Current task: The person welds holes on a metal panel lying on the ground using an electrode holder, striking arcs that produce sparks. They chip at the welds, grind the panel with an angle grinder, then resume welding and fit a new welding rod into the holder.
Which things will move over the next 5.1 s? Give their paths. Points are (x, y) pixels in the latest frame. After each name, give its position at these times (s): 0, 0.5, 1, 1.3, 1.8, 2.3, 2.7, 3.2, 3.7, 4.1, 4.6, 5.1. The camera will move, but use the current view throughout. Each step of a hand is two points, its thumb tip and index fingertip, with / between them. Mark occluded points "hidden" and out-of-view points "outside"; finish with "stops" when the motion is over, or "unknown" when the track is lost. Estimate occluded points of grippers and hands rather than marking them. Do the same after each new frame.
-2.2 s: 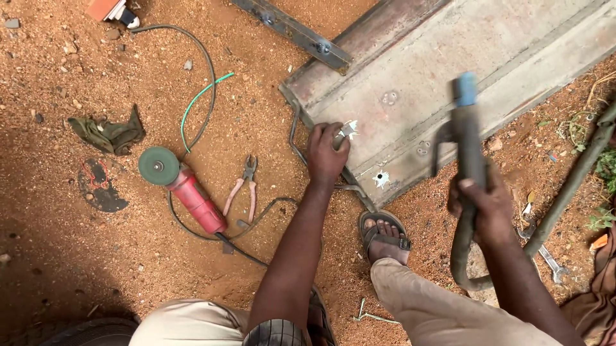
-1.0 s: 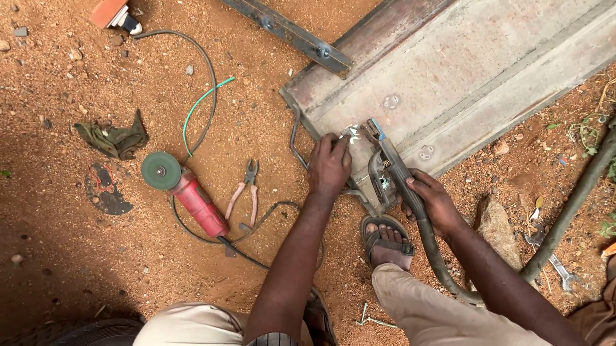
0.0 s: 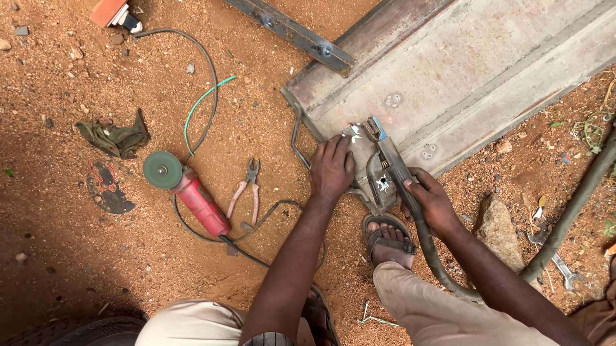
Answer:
electrode holder with thick cable: (394, 164) (392, 166) (392, 165) (405, 162) (378, 179) (365, 189) (361, 190) (360, 187) (363, 189) (340, 192) (346, 185) (351, 184)
left hand: (350, 154)/(346, 137) (351, 154)/(346, 138) (350, 156)/(346, 138) (347, 160)/(346, 140) (320, 166)/(320, 144) (280, 184)/(280, 171) (288, 186)/(287, 174) (299, 195)/(291, 178) (294, 194)/(286, 175) (315, 215)/(280, 170) (319, 212)/(280, 168) (320, 211)/(281, 169)
right hand: (408, 183)/(400, 174) (407, 183)/(400, 175) (408, 181)/(400, 175) (418, 184)/(410, 175) (399, 215)/(402, 183) (383, 227)/(385, 189) (380, 227)/(382, 189) (378, 225)/(383, 188) (386, 229)/(388, 189) (357, 234)/(364, 210) (360, 224)/(368, 192) (367, 221)/(377, 189)

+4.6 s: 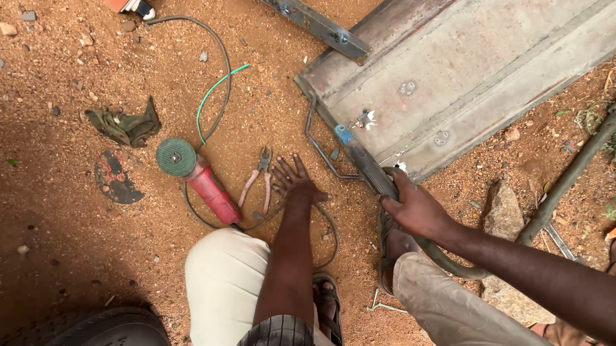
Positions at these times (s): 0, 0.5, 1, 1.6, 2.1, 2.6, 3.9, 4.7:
electrode holder with thick cable: (366, 164) (371, 163) (376, 164) (376, 164) (377, 164) (379, 166) (465, 154) (484, 166)
left hand: (331, 197)/(292, 155) (332, 196)/(293, 155) (332, 197)/(294, 154) (332, 197)/(293, 154) (332, 197)/(293, 155) (332, 196)/(293, 154) (332, 197)/(292, 154) (487, 205)/(491, 216)
right hand: (381, 200)/(387, 171) (388, 198)/(396, 168) (393, 193)/(400, 166) (394, 193)/(398, 169) (394, 193)/(396, 172) (392, 195)/(396, 174) (481, 201)/(460, 177) (495, 195)/(472, 191)

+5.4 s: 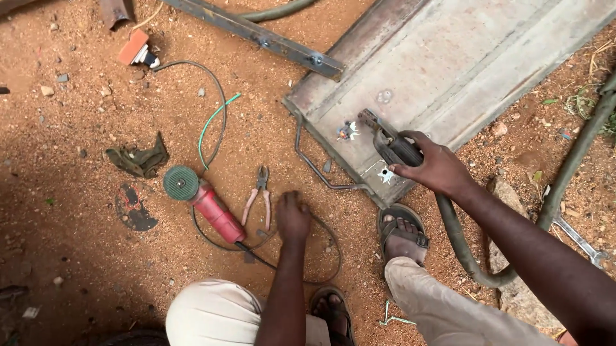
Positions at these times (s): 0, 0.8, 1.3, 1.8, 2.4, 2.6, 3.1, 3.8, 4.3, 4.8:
electrode holder with thick cable: (393, 142) (384, 149) (382, 148) (382, 149) (378, 150) (376, 151) (373, 152) (383, 148) (374, 153) (373, 153)
right hand: (391, 170)/(406, 133) (379, 186)/(393, 137) (380, 188)/(394, 137) (380, 190)/(393, 137) (377, 196)/(386, 140) (377, 199)/(388, 144) (371, 202)/(384, 146) (380, 190)/(396, 143) (372, 200)/(388, 146) (371, 200)/(384, 146)

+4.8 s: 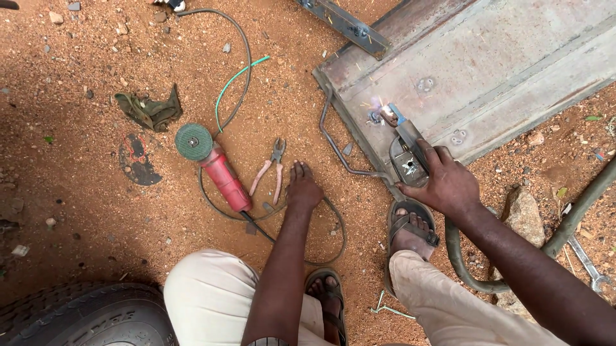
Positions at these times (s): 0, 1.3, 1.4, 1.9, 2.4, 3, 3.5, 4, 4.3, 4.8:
electrode holder with thick cable: (409, 142) (583, 193) outside (569, 144) (538, 162) (544, 170) (546, 162) (542, 166) (547, 162) (496, 173)
left hand: (320, 192)/(301, 162) (321, 191)/(307, 162) (322, 192)/(308, 162) (320, 191)/(304, 164) (320, 194)/(302, 163) (318, 192)/(301, 160) (321, 191)/(304, 161) (313, 168)/(303, 157) (296, 63)/(299, 56) outside
right hand: (398, 191)/(422, 138) (613, 244)/(553, 189) outside/(580, 193) (538, 177)/(585, 155) (498, 191)/(557, 165) (507, 189)/(571, 176) (503, 184)/(567, 168) (500, 184)/(567, 169) (506, 188)/(572, 171) (504, 202)/(495, 175)

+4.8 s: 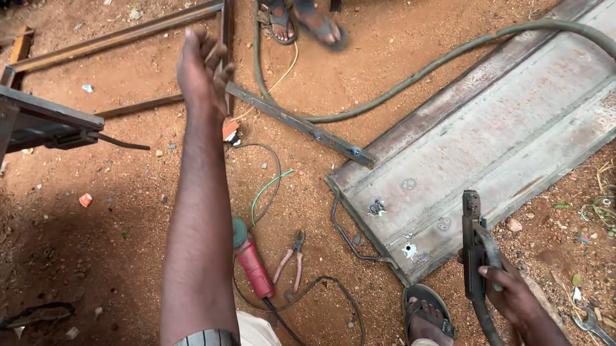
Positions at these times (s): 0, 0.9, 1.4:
electrode holder with thick cable: (475, 245) (444, 231) (445, 227)
left hand: (192, 37)/(204, 35) (380, 199)/(373, 194) (389, 199)/(381, 194)
right hand: (484, 268)/(478, 249) (435, 271)/(456, 212) (437, 261)/(455, 209)

